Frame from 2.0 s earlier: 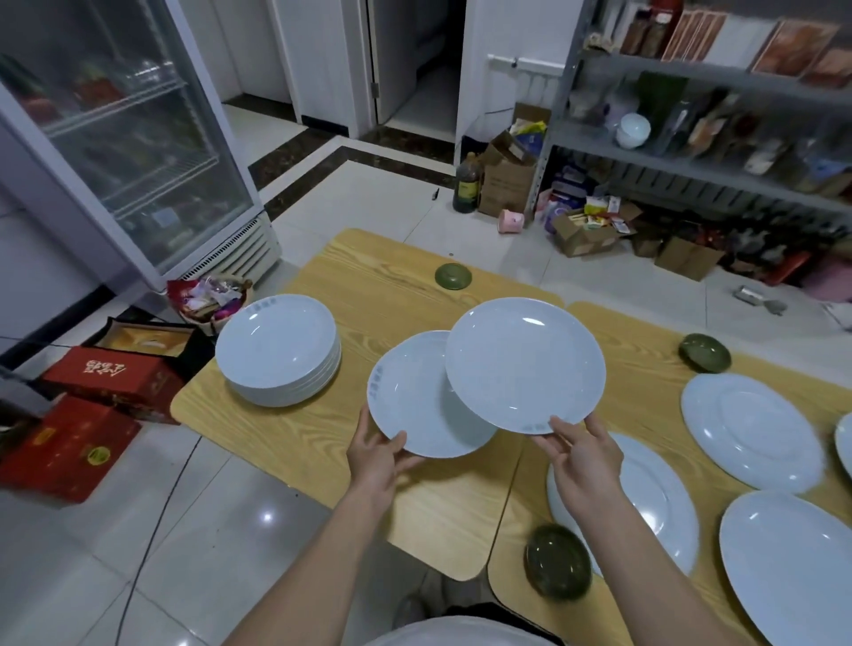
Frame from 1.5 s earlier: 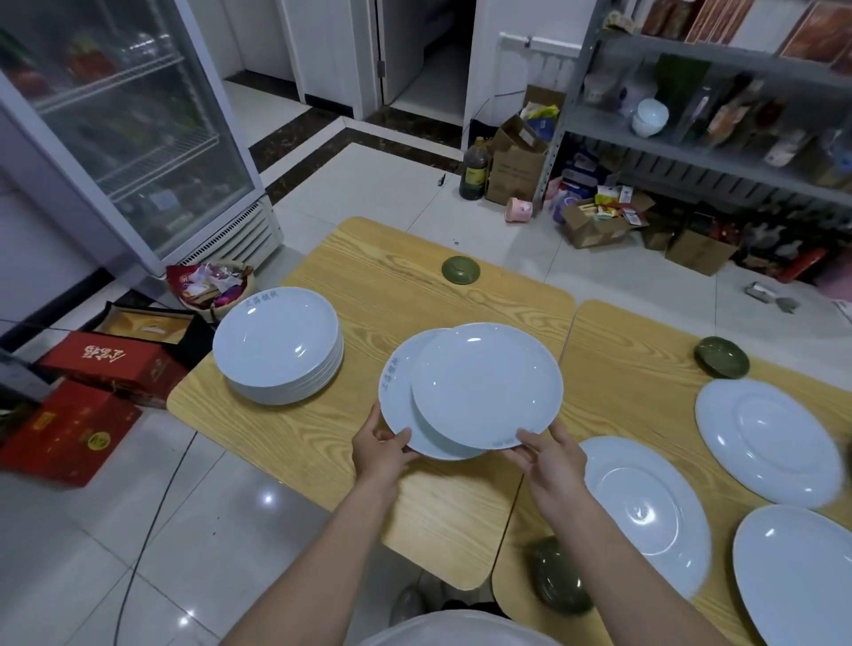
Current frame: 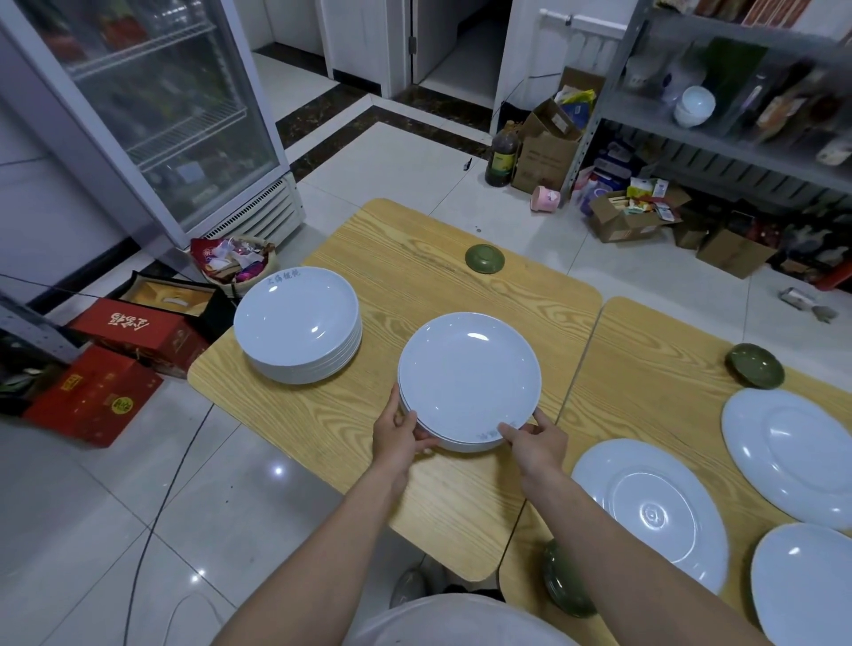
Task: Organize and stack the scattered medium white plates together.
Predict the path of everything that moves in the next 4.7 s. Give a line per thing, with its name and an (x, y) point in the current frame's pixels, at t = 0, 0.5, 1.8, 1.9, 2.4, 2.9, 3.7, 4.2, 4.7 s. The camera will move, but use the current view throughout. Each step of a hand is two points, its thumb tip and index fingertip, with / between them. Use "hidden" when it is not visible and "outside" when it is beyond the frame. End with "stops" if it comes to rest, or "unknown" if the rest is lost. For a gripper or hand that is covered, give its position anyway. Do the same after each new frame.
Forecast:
left hand: (415, 410)/(397, 383) (476, 392)/(472, 362) unknown
right hand: (498, 428)/(522, 404) (520, 425)/(543, 388) unknown

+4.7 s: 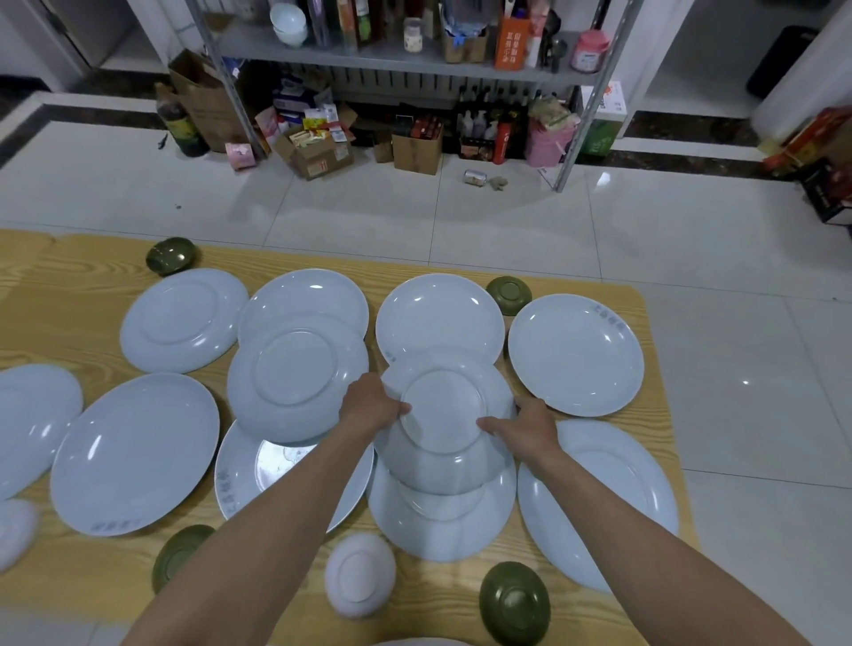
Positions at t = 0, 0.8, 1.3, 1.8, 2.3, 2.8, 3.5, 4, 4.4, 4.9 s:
medium white plate: (443, 418) (501, 331) (514, 361) (551, 368) (606, 370) (734, 365) (753, 367) (735, 356) (725, 342) (631, 353)
medium white plate: (575, 354) (575, 354) (575, 354) (575, 354) (575, 354) (575, 354) (575, 354) (572, 354) (578, 346) (492, 368)
left hand: (415, 402)/(381, 386) (419, 290)/(422, 292) (427, 344)/(432, 336) (460, 383)/(446, 336) (512, 363)/(502, 326) (547, 415)/(535, 382) (554, 404)/(538, 409) (555, 399)/(533, 364) (562, 394)/(532, 354) (492, 435)/(443, 389)
right hand: (476, 421)/(489, 409) (539, 352)/(574, 344) (557, 392)/(606, 384) (598, 420)/(607, 387) (645, 444)/(662, 410) (752, 446)/(774, 413) (782, 434)/(793, 402) (765, 419)/(775, 388) (755, 409)/(769, 374) (675, 432)/(680, 382)

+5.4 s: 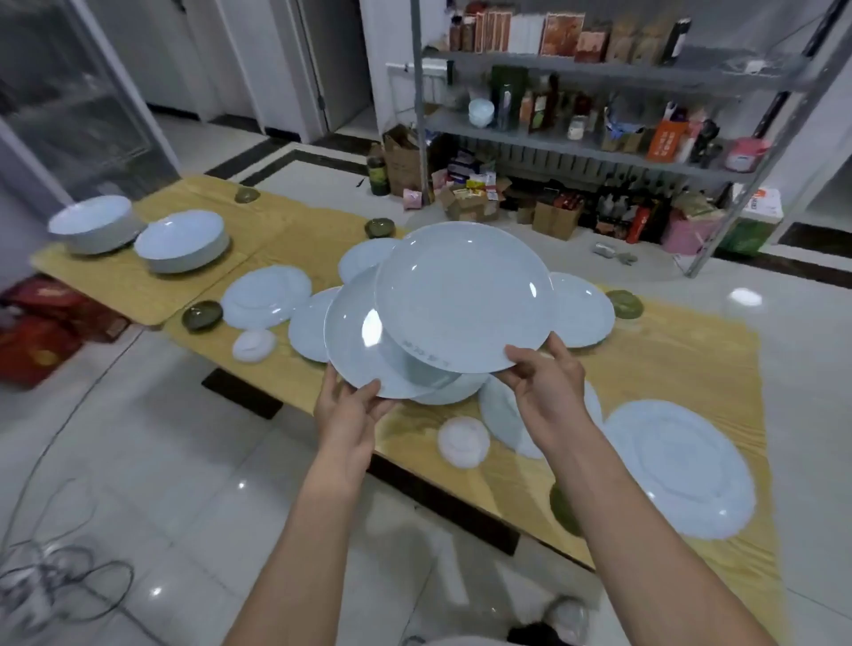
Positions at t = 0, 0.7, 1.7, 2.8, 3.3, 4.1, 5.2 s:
medium white plate: (465, 296) (212, 289) (168, 227) (208, 214) (195, 227) (188, 239) (194, 237)
medium white plate: (386, 336) (76, 340) (13, 222) (107, 198) (112, 202) (109, 204) hidden
left hand: (382, 385)/(344, 354) (133, 392)/(86, 380) (63, 278)/(46, 267) (133, 244)/(131, 240) (141, 249)/(140, 241) (134, 251)/(138, 237) (151, 226)/(172, 213)
right hand: (504, 352)/(515, 318) (225, 322)/(240, 290) (140, 241)/(168, 227) (179, 225)/(202, 215) (167, 234)/(192, 228) (167, 247)/(186, 240) (163, 232)/(197, 221)

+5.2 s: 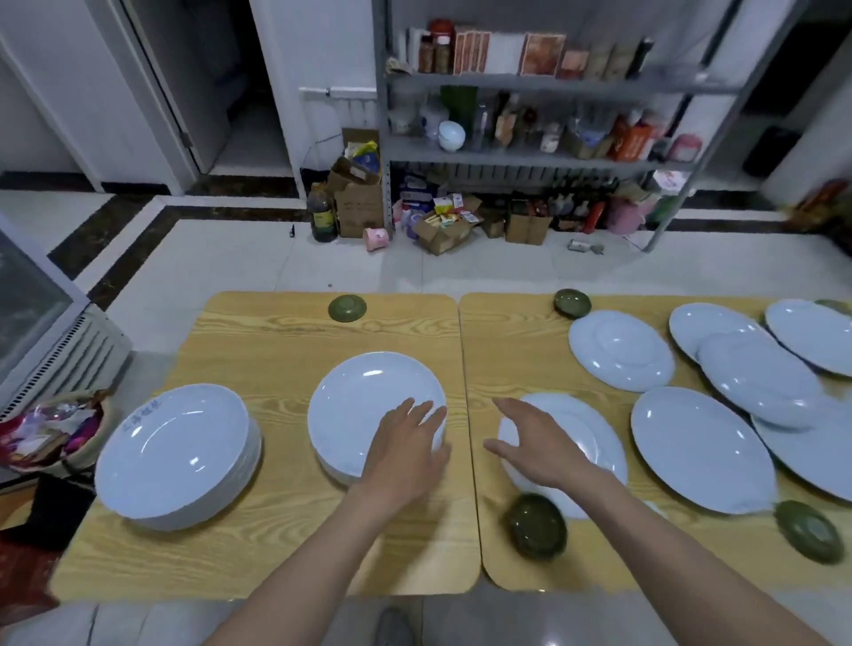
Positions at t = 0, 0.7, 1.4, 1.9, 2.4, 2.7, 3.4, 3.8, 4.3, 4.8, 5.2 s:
left hand: (450, 434)/(444, 395) outside outside outside outside outside outside outside outside outside outside
right hand: (483, 437)/(495, 392) outside outside outside outside outside outside outside outside outside outside

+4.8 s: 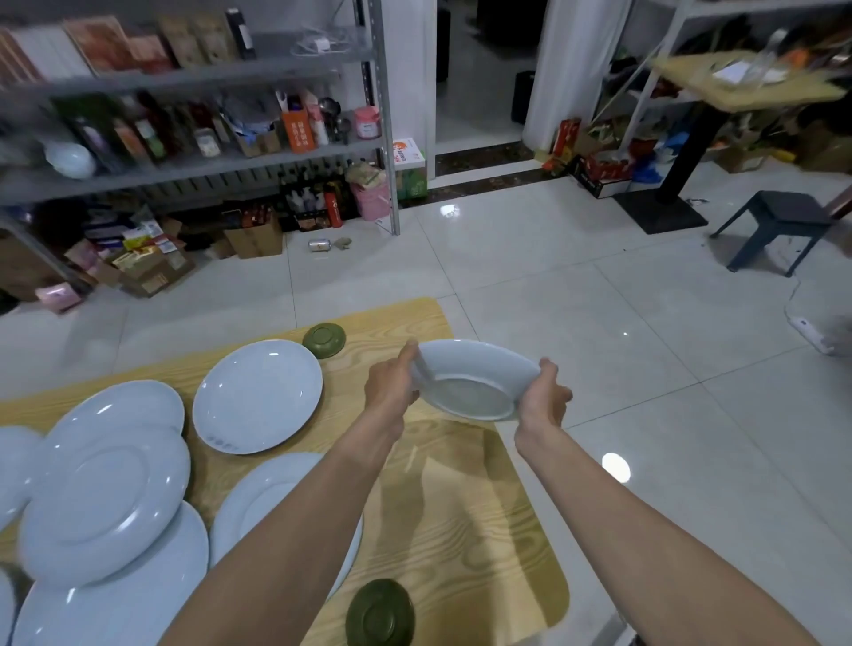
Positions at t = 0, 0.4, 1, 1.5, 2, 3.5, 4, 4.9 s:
medium white plate: (474, 380) (462, 367) (458, 348) (407, 349) (377, 350) (289, 364) (100, 531) outside
medium white plate: (258, 396) (258, 396) (258, 396) (258, 396) (258, 396) (196, 404) (1, 608) outside
left hand: (413, 341)/(418, 362) (393, 393)/(415, 357) (364, 400)/(342, 370) (294, 422)/(274, 391) (248, 430)/(215, 422) (182, 479)/(115, 461) outside unknown
right hand: (546, 361)/(539, 385) (518, 399)/(515, 370) (498, 388)/(505, 360) (439, 386)/(449, 362) (395, 384)/(410, 365) (325, 414)/(338, 378) (193, 601)/(191, 539) outside

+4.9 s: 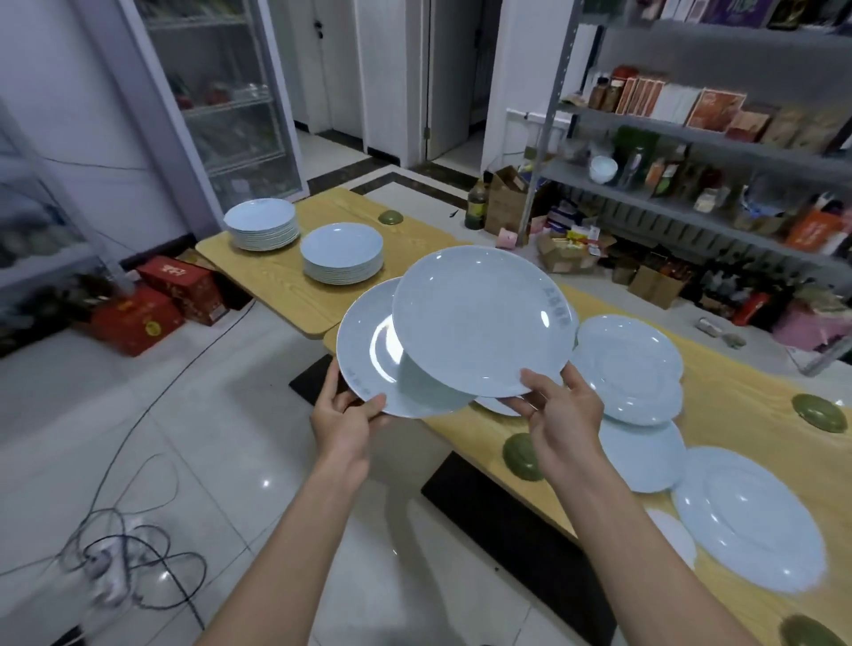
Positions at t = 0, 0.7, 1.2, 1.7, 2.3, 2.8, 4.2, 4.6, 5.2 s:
medium white plate: (483, 321) (385, 242) (384, 223) (387, 229) (357, 241) (353, 250) (344, 247) stops
medium white plate: (402, 350) (314, 257) (326, 235) (333, 239) (332, 246) (337, 248) hidden hidden hidden
left hand: (387, 400)/(347, 356) (304, 284)/(272, 265) (307, 252)/(287, 239) (312, 251)/(300, 238) (310, 250)/(305, 236) (306, 249)/(306, 237) (351, 234)/(363, 221) (418, 264)/(436, 243) (520, 331)/(541, 306)
right hand: (519, 376)/(532, 349) (395, 257)/(409, 243) (379, 230)/(396, 223) (374, 232)/(395, 231) (348, 241)/(369, 241) (346, 251)/(363, 249) (365, 252)/(385, 236) (449, 292)/(483, 270) (564, 370)/(609, 344)

